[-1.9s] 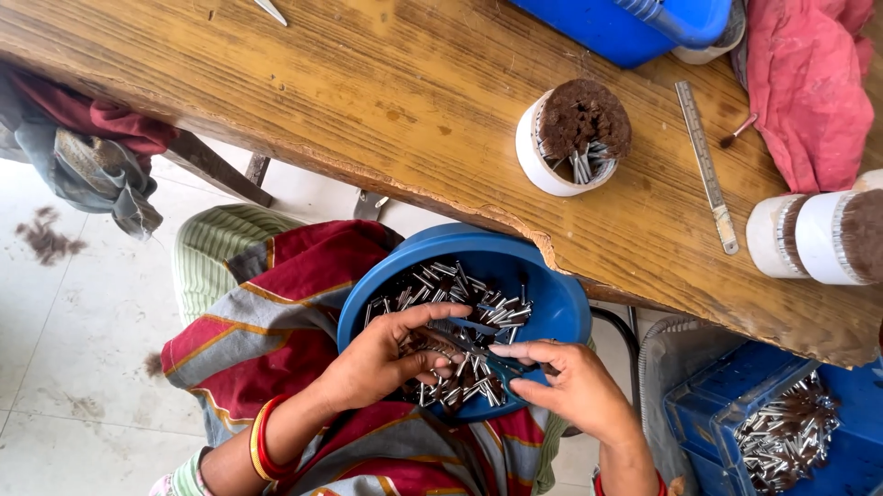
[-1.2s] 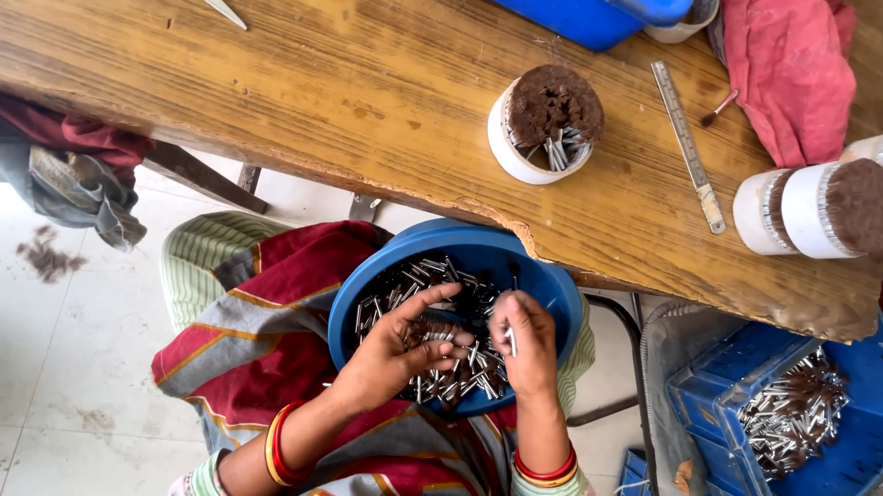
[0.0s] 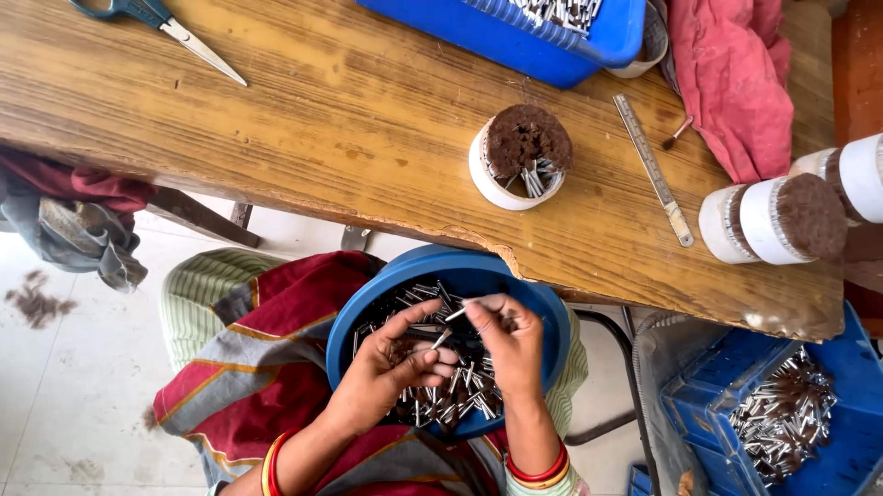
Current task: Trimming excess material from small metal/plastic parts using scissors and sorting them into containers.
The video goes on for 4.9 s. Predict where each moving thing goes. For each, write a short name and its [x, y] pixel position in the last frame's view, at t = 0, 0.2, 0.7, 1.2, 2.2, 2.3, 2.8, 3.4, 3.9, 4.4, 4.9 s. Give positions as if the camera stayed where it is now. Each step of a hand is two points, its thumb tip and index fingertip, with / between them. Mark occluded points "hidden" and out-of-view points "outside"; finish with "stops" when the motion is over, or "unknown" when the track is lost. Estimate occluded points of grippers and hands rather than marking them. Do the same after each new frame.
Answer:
bunch of metal-ferruled brown brush tips: [419, 346] [415, 343] [392, 364] [399, 380] [427, 374] [425, 370] [422, 370] [420, 375] [418, 377] [419, 380] [423, 367]
left hand: [431, 354]/[435, 305] [428, 350]/[432, 301] [395, 320]/[413, 311] [415, 375]/[423, 346] [442, 394]/[443, 332] [441, 388]/[442, 333] [441, 387]/[442, 330] [434, 392]/[437, 329] [437, 399]/[440, 329] [444, 403]/[442, 329] [426, 371]/[426, 339]
right hand: [465, 318]/[464, 319] [473, 316]/[470, 329] [447, 163]/[470, 138] [389, 429]/[372, 351] [449, 380]/[449, 376] [451, 377]/[450, 370] [449, 372]/[445, 366] [459, 363]/[450, 362] [449, 374]/[442, 372] [443, 373]/[441, 379] [488, 340]/[474, 358]

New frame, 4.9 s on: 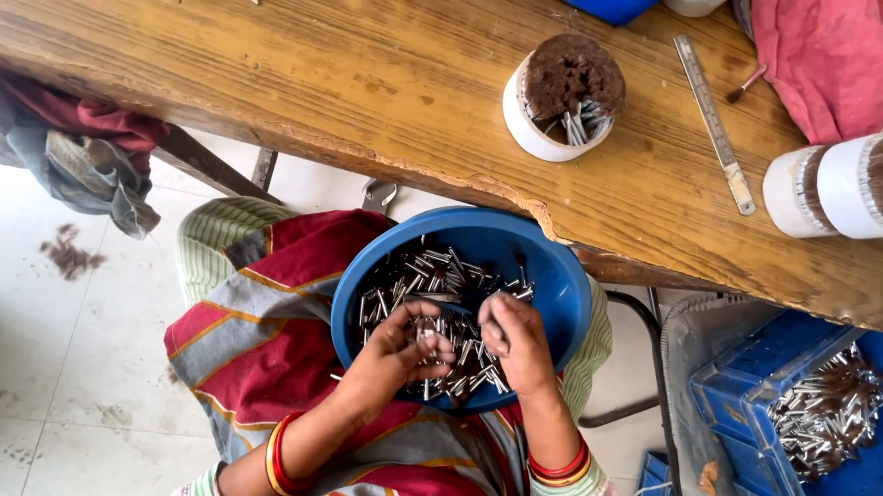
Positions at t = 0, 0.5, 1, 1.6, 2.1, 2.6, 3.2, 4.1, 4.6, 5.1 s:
teal-handled trimming scissors: [455, 307] [455, 307] [455, 307] [459, 309] [482, 327] [466, 327] [453, 313] stops
bunch of metal-ferruled brown brush tips: [429, 331] [435, 334] [427, 332] [415, 334] [408, 330] [426, 337] [440, 340] [427, 332] [434, 338] [498, 330]
left hand: [431, 335]/[432, 302] [445, 355]/[448, 293] [435, 341]/[437, 304] [419, 337]/[432, 304] [419, 335]/[433, 309] [431, 347]/[441, 296] [449, 353]/[455, 293] [430, 342]/[433, 291] [435, 353]/[438, 288] [430, 350]/[426, 277]
right hand: [497, 301]/[482, 320] [481, 321]/[477, 333] [500, 294]/[493, 315] [482, 318]/[469, 294] [516, 375]/[508, 329] [489, 350]/[480, 326] [487, 319]/[480, 326] [451, 334]/[446, 315] [467, 318]/[464, 327] [477, 312]/[472, 315]

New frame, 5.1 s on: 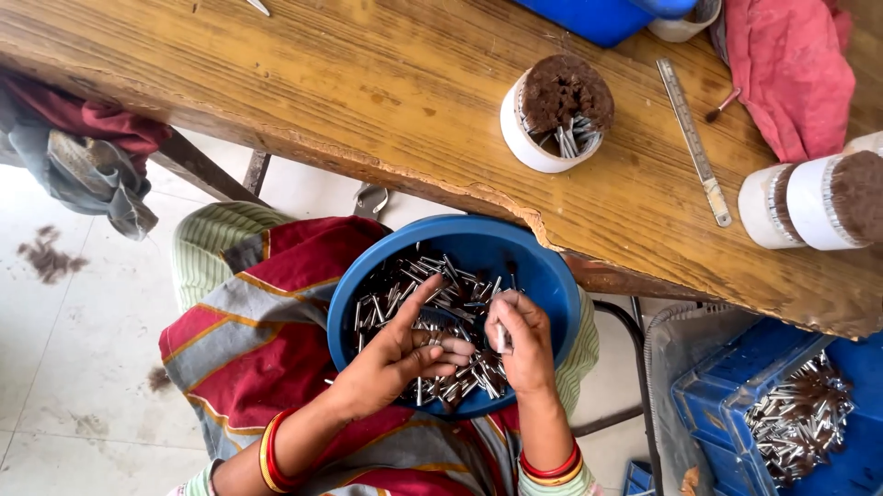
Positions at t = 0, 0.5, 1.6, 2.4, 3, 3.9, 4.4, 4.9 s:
bunch of metal-ferruled brown brush tips: hidden hidden [563, 115] [452, 336] [441, 363] [434, 346] [432, 358] [431, 334]
left hand: [436, 349]/[435, 279] [436, 353]/[434, 281] [500, 141]/[498, 94] [464, 364]/[470, 297] [453, 360]/[430, 265] [464, 363]/[444, 282] [448, 358]/[446, 294] [459, 354]/[454, 284]
right hand: [482, 315]/[477, 318] [464, 313]/[460, 318] [522, 132]/[559, 117] [425, 378]/[422, 332] [462, 346]/[441, 310] [459, 326]/[465, 311] [418, 389]/[414, 325] [469, 335]/[471, 335]

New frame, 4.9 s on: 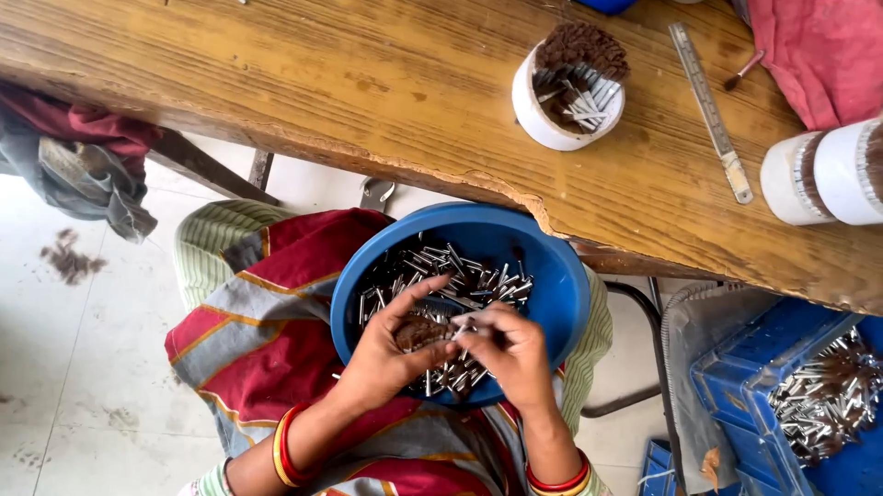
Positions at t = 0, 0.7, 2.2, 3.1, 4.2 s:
bunch of metal-ferruled brown brush tips: [422, 335] [417, 334] [409, 327] [373, 324] [413, 338]
left hand: [451, 354]/[444, 281] [444, 348]/[441, 288] [436, 340]/[434, 279] [395, 325]/[395, 275] [439, 353]/[438, 280]
right hand: [463, 333]/[466, 332] [465, 317]/[461, 317] [447, 319]/[445, 316] [437, 358]/[445, 353] [476, 312]/[463, 316]

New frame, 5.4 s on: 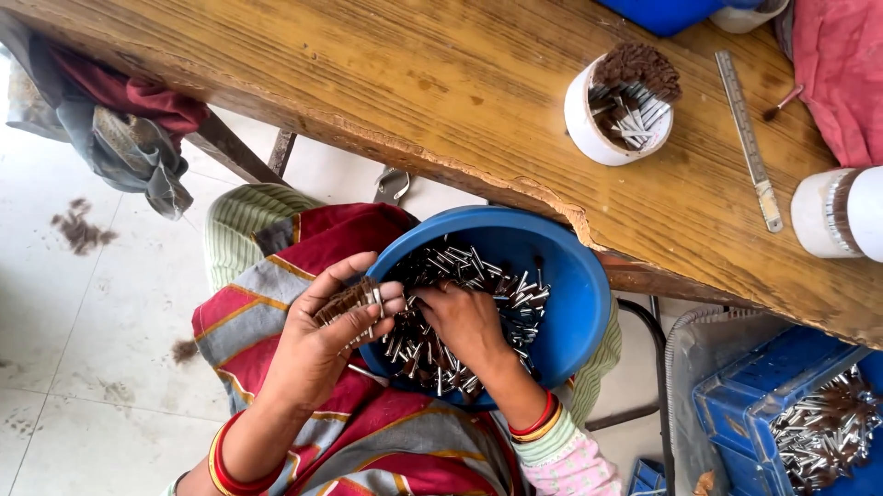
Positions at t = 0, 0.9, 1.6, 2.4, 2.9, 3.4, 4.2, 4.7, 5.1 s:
bunch of metal-ferruled brown brush tips: [350, 306] [429, 330] [438, 332] [439, 331] [440, 334] [438, 329] [431, 323] [448, 335] [444, 332]
left hand: [371, 304]/[372, 260] [451, 341]/[452, 270] [463, 343]/[470, 290] [463, 346]/[466, 283] [465, 349]/[470, 286] [465, 342]/[468, 286] [453, 334]/[462, 290] [467, 354]/[475, 289] [469, 349]/[476, 293]
right hand: [422, 306]/[414, 290] [490, 324]/[476, 311] [482, 320]/[472, 321] [492, 322]/[478, 316] [488, 320]/[477, 319] [472, 328]/[471, 319] [549, 317]/[539, 324] [512, 311]/[503, 320] [475, 330]/[471, 328]

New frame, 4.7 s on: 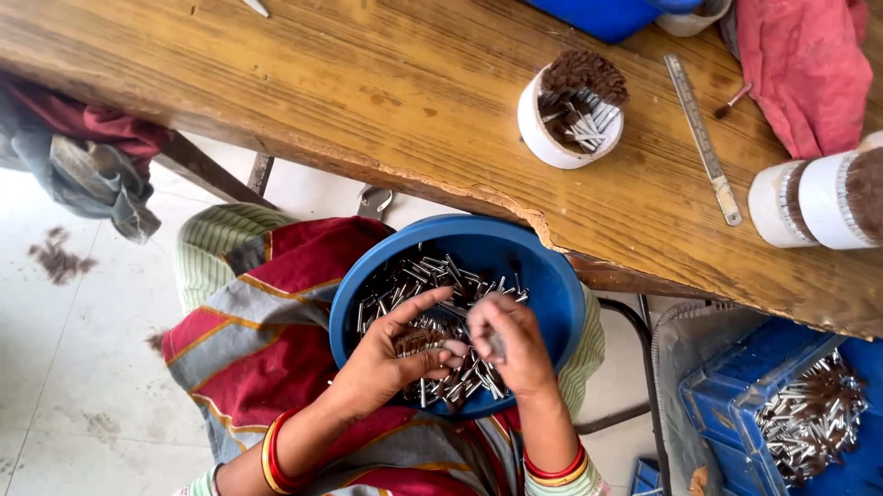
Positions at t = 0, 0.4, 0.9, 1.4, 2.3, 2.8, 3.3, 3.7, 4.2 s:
bunch of metal-ferruled brown brush tips: [421, 340] [417, 338] [412, 332] [408, 337] [413, 333] [405, 339] [399, 338] [394, 339] [406, 341]
left hand: [440, 357]/[447, 293] [442, 352]/[447, 296] [434, 344]/[434, 284] [433, 345]/[434, 289] [436, 346]/[438, 285] [433, 340]/[439, 337] [425, 342]/[425, 283] [397, 300]/[416, 293] [430, 339]/[428, 291]
right hand: [484, 311]/[475, 321] [449, 333]/[446, 332] [473, 312]/[471, 319] [464, 304]/[461, 301] [451, 321]/[450, 325] [463, 306]/[463, 319] [451, 305]/[448, 314] outside [405, 373]/[389, 326]

